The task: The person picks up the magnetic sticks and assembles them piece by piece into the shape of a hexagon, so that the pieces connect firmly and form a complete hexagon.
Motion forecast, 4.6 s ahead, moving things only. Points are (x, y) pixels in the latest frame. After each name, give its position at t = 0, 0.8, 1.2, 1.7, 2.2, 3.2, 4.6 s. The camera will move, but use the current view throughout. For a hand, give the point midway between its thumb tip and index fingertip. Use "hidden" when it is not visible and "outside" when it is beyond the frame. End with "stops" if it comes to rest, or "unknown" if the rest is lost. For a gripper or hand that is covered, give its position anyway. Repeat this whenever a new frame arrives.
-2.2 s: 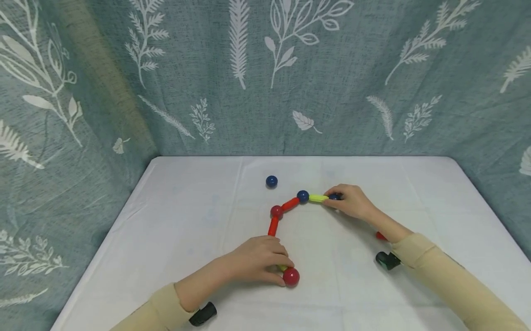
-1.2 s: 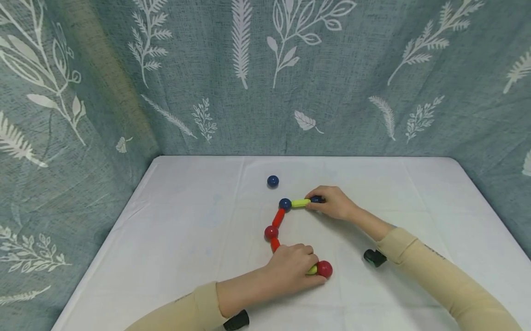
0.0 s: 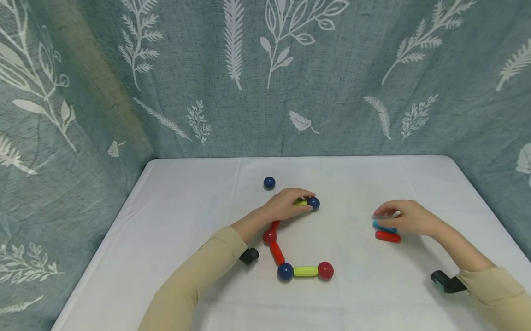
chain of magnetic sticks and balls: (270, 237) (269, 241) (267, 245) (265, 254) (261, 263) (258, 268) (258, 268)
light blue magnetic stick: (385, 227) (338, 212) (324, 211) (315, 212) (303, 211) (297, 212) (297, 210)
dark blue magnetic ball: (269, 183) (269, 183) (269, 183) (269, 183) (269, 183) (270, 184) (313, 209)
left hand: (301, 201) (299, 202) (295, 203) (287, 205) (286, 208) (282, 211) (282, 211)
right hand: (360, 217) (324, 211) (310, 210) (305, 210) (297, 210) (259, 185) (299, 206)

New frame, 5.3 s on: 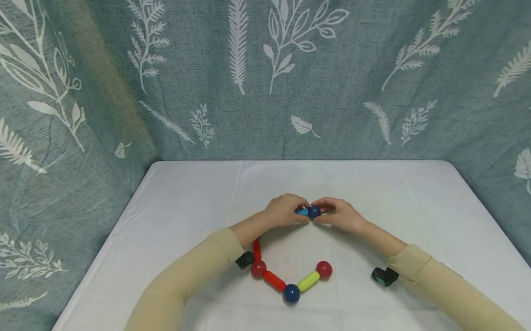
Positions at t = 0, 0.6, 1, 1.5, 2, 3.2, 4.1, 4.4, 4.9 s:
chain of magnetic sticks and balls: (259, 268) (259, 269) (259, 270) (259, 270) (259, 270) (261, 231) (262, 231) (263, 231) (276, 231)
light blue magnetic stick: (302, 212) (303, 212) (303, 212) (303, 212) (302, 215) (315, 203) (314, 214) (316, 215) (328, 211)
dark blue magnetic ball: (314, 212) (314, 213) (315, 213) (314, 213) (315, 215) (331, 210) (329, 226) (330, 225) (343, 220)
red magnetic stick: hidden (388, 240) (362, 230) (331, 222) (329, 226) (336, 226) (323, 242) (324, 241) (337, 236)
left hand: (298, 212) (299, 212) (299, 212) (299, 212) (302, 217) (303, 259) (300, 243) (261, 213) (270, 219)
right hand: (302, 210) (362, 231) (346, 230) (317, 221) (312, 216) (321, 225) (310, 228) (310, 219) (322, 214)

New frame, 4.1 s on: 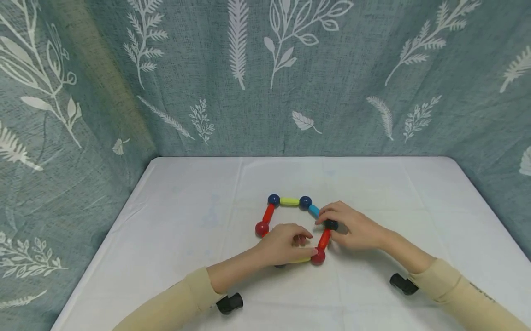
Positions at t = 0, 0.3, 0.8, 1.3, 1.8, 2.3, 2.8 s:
chain of magnetic sticks and balls: (262, 229) (264, 229) (277, 229) (281, 227) (281, 222) (279, 219) (277, 218)
light blue magnetic stick: (315, 211) (318, 213) (329, 208) (331, 205) stops
dark blue magnetic ball: (330, 223) (332, 223) (344, 218) stops
red magnetic stick: (324, 240) (325, 239) (338, 234) stops
left hand: (301, 241) (262, 211) (271, 216) (275, 213) (274, 208) (277, 221) (274, 221)
right hand: (311, 225) (311, 217) (323, 212) (324, 211) (324, 211) (322, 209) (322, 216)

